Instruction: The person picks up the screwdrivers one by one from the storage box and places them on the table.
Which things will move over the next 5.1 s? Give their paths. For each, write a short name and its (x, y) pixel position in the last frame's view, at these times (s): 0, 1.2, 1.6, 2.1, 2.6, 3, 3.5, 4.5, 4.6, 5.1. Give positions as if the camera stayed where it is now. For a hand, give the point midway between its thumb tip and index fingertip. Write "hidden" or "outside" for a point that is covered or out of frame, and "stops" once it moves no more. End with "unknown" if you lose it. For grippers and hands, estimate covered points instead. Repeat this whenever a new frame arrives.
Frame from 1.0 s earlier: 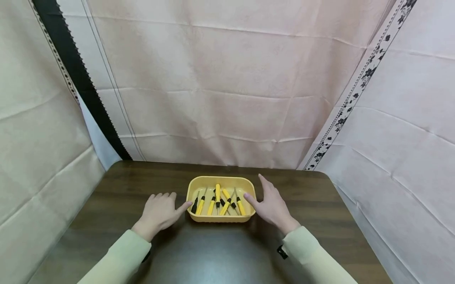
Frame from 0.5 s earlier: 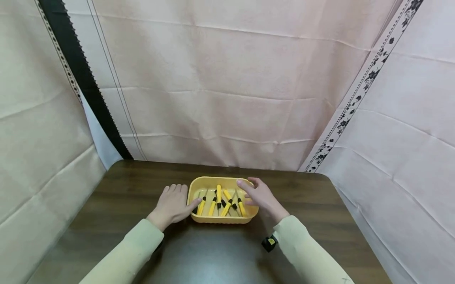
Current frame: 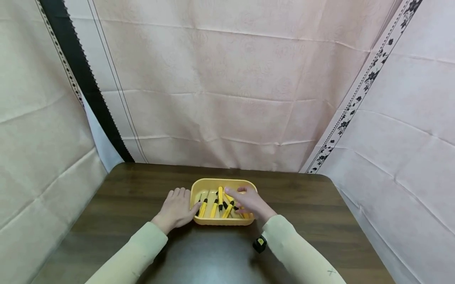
yellow and black screwdriver: (230, 207) (228, 208) (228, 207) (230, 201) (234, 196) (256, 191) (272, 193) (275, 202) (275, 203) (267, 199)
right hand: (231, 190) (226, 207) (227, 208) (228, 203) (232, 192) (254, 187) (270, 190) (274, 200) (273, 201) (266, 198)

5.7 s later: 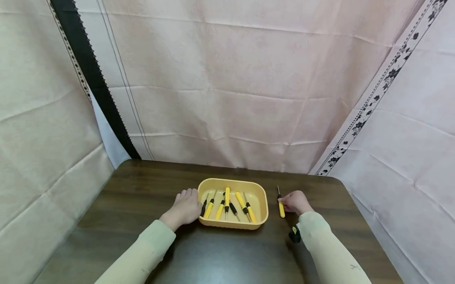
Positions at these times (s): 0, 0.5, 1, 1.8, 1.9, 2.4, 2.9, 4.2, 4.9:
right hand: (278, 202) (279, 202) (280, 201) (254, 181) (250, 183) (239, 189) (238, 197) (235, 202) (238, 190)

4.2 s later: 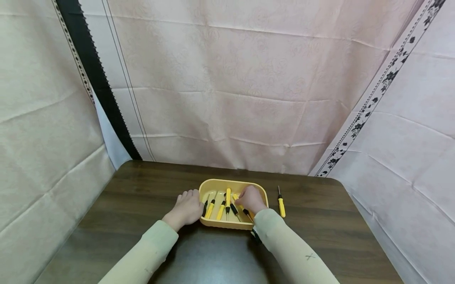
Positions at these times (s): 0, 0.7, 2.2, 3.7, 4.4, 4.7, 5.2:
yellow and black screwdriver: (242, 203) (244, 199) (269, 189) (289, 203) (292, 206) (289, 204) (286, 200)
right hand: (236, 203) (239, 191) (267, 178) (288, 196) (290, 203) (287, 201) (284, 197)

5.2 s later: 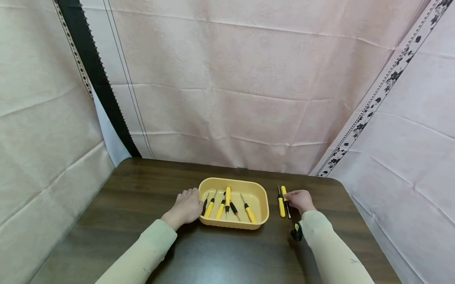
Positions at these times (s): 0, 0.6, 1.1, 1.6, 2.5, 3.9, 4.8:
yellow and black screwdriver: (247, 208) (247, 208) (247, 208) (247, 208) (247, 208) (242, 210) (248, 197)
right hand: (284, 196) (284, 197) (286, 190) (269, 181) (246, 203) (239, 212) (243, 192)

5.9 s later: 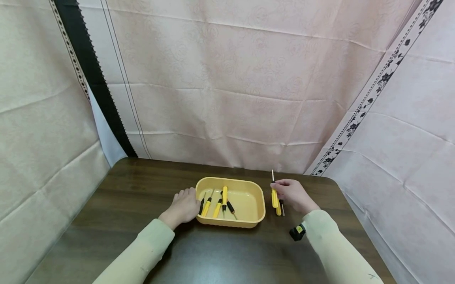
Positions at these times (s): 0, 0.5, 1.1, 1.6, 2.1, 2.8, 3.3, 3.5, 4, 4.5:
yellow and black screwdriver: (274, 191) (290, 197) (290, 203) stops
right hand: (270, 185) (287, 192) (287, 199) (285, 200) (284, 200) (285, 199) (285, 199) (285, 198) (283, 187) (270, 181)

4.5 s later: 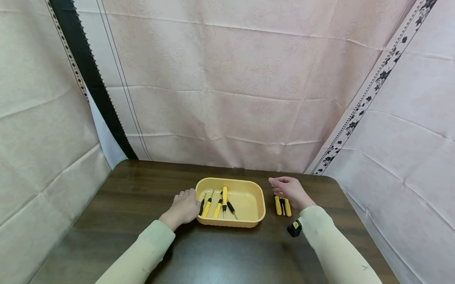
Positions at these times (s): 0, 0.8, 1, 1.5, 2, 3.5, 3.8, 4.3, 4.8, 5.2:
orange and black screwdriver: (228, 204) (228, 204) (228, 204) (228, 204) (228, 204) (231, 204) (236, 204) (237, 196) (246, 187) (257, 183)
right hand: (270, 181) (243, 185) (235, 193) (229, 204) (229, 206) (232, 207) (235, 205) (235, 197) (244, 186) (256, 183)

